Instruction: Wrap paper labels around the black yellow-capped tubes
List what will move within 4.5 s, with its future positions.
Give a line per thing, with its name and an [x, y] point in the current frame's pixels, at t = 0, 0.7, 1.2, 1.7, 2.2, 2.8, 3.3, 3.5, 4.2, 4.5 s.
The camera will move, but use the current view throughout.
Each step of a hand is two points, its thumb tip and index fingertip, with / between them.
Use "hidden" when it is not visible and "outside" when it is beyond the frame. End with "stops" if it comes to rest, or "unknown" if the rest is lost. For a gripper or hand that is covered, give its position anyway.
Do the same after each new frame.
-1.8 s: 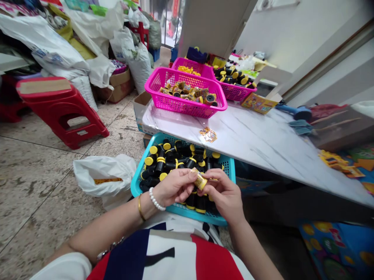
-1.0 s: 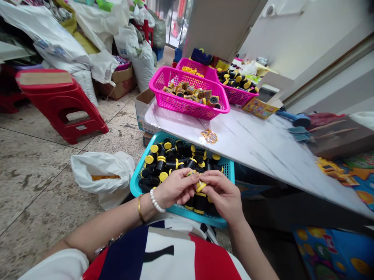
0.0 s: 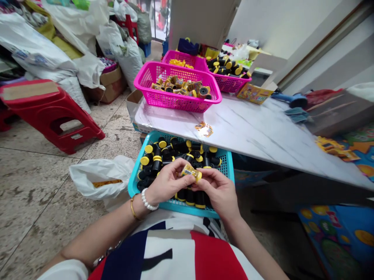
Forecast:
labelled yellow-capped tube: [192, 173] [195, 168] [197, 178] [195, 181] [195, 165] hidden hidden hidden hidden hidden
orange printed label: hidden hidden hidden hidden hidden hidden [204, 127] [187, 159] [193, 178] [194, 179]
left hand: [200, 177]/[194, 172] [202, 171]/[200, 166] [198, 170]/[197, 174] [195, 168]/[196, 170] [188, 162]/[187, 170] [185, 173]/[185, 181] [185, 164]/[185, 171] [185, 160]/[185, 159] [185, 172]/[185, 179] [187, 175]/[189, 175]
right hand: [198, 179]/[198, 172] [199, 176]/[199, 167] [202, 180]/[204, 179] [200, 185]/[199, 184] [202, 167]/[200, 166] [212, 113]/[211, 112] [209, 125]/[209, 129] [197, 163]/[191, 164] [199, 170]/[194, 183] [202, 173]/[195, 183]

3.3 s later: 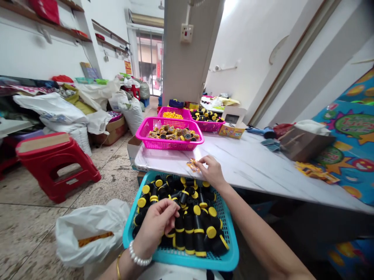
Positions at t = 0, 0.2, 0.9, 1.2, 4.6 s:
orange printed label: [193, 164] [179, 196] [187, 216] [188, 217] [193, 203]
left hand: [178, 201]/[179, 209] [177, 197]/[178, 196] [178, 209]/[179, 218] [180, 213]/[183, 213] [197, 197]/[192, 198]
right hand: [197, 162]/[197, 165] [188, 199]/[184, 201] [191, 207]/[189, 222] [194, 209]/[190, 223] [211, 208]/[209, 199]

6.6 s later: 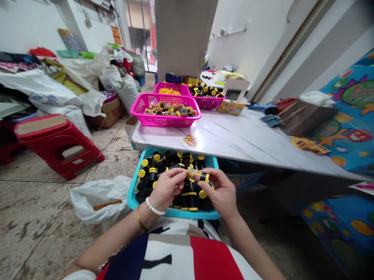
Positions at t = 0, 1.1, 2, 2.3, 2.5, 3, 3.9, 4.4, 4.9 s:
black yellow-capped tube: [201, 177] [182, 179] [187, 185] [184, 188] [182, 188] [181, 184] hidden hidden hidden
orange printed label: [193, 176] [181, 179] [186, 184] [184, 188] [182, 188] [181, 184] hidden hidden hidden
pink basket of labelled tubes: [166, 110] [166, 110] [166, 110] [166, 110] [166, 110] [166, 110] [163, 110] [166, 113] [175, 113]
left hand: [187, 172]/[187, 173] [186, 182]/[188, 175] [183, 178]/[187, 184] [184, 176]/[185, 186] [183, 175]/[182, 188] [178, 171]/[182, 182] [167, 166]/[170, 170] unknown
right hand: [200, 181]/[203, 173] [186, 185]/[189, 178] [192, 188]/[195, 186] [188, 191]/[188, 190] [188, 192]/[187, 193] [184, 189]/[181, 181] [186, 112]/[191, 100] [193, 109]/[192, 112] [207, 114]/[207, 115]

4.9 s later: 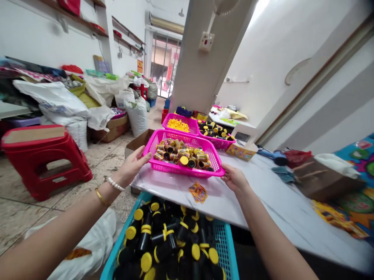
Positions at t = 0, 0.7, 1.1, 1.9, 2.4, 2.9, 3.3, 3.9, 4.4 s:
orange printed label: hidden hidden hidden hidden hidden [200, 187] [214, 221] [188, 264] outside
turquoise basket of black tubes: [171, 247] [171, 247] [171, 247] [171, 247] [171, 247] [168, 254] outside outside outside
left hand: [153, 155]/[152, 147] [187, 166]/[180, 151] [189, 173]/[177, 148] [183, 148]/[180, 139] [140, 244]/[150, 235] [110, 232]/[112, 223] outside/[122, 272] outside/[117, 257] [173, 279]/outside
right hand: [220, 163]/[220, 164] [221, 192]/[218, 185] [217, 197]/[216, 187] [223, 197]/[219, 192] [214, 200]/[211, 195] [204, 195]/[203, 198] [218, 224]/[218, 223] [190, 270]/[195, 275] [180, 275]/[175, 273]

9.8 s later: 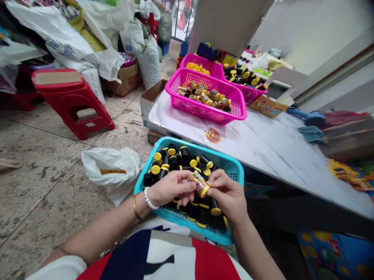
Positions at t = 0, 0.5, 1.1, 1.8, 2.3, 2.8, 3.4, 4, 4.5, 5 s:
black yellow-capped tube: [200, 184] [200, 185] [205, 179] [216, 169] [221, 171] [209, 181] [207, 176] hidden hidden hidden
orange printed label: [199, 184] [199, 184] [204, 176] [215, 168] [221, 171] [209, 181] [207, 176] hidden hidden hidden
left hand: [198, 185]/[198, 188] [201, 175]/[200, 183] [208, 169]/[203, 176] [225, 170]/[218, 169] [221, 161]/[215, 175] [210, 173]/[207, 182] [203, 170]/[199, 174] [182, 178]/[182, 178] [180, 183]/[180, 185] [183, 171]/[183, 176]
right hand: [207, 189]/[210, 187] [204, 189]/[205, 185] [205, 181]/[208, 176] [221, 175]/[221, 167] [228, 177]/[229, 174] [210, 190]/[208, 178] [208, 184]/[208, 171] [231, 109]/[240, 94] [214, 150]/[210, 150] [218, 132]/[216, 135]

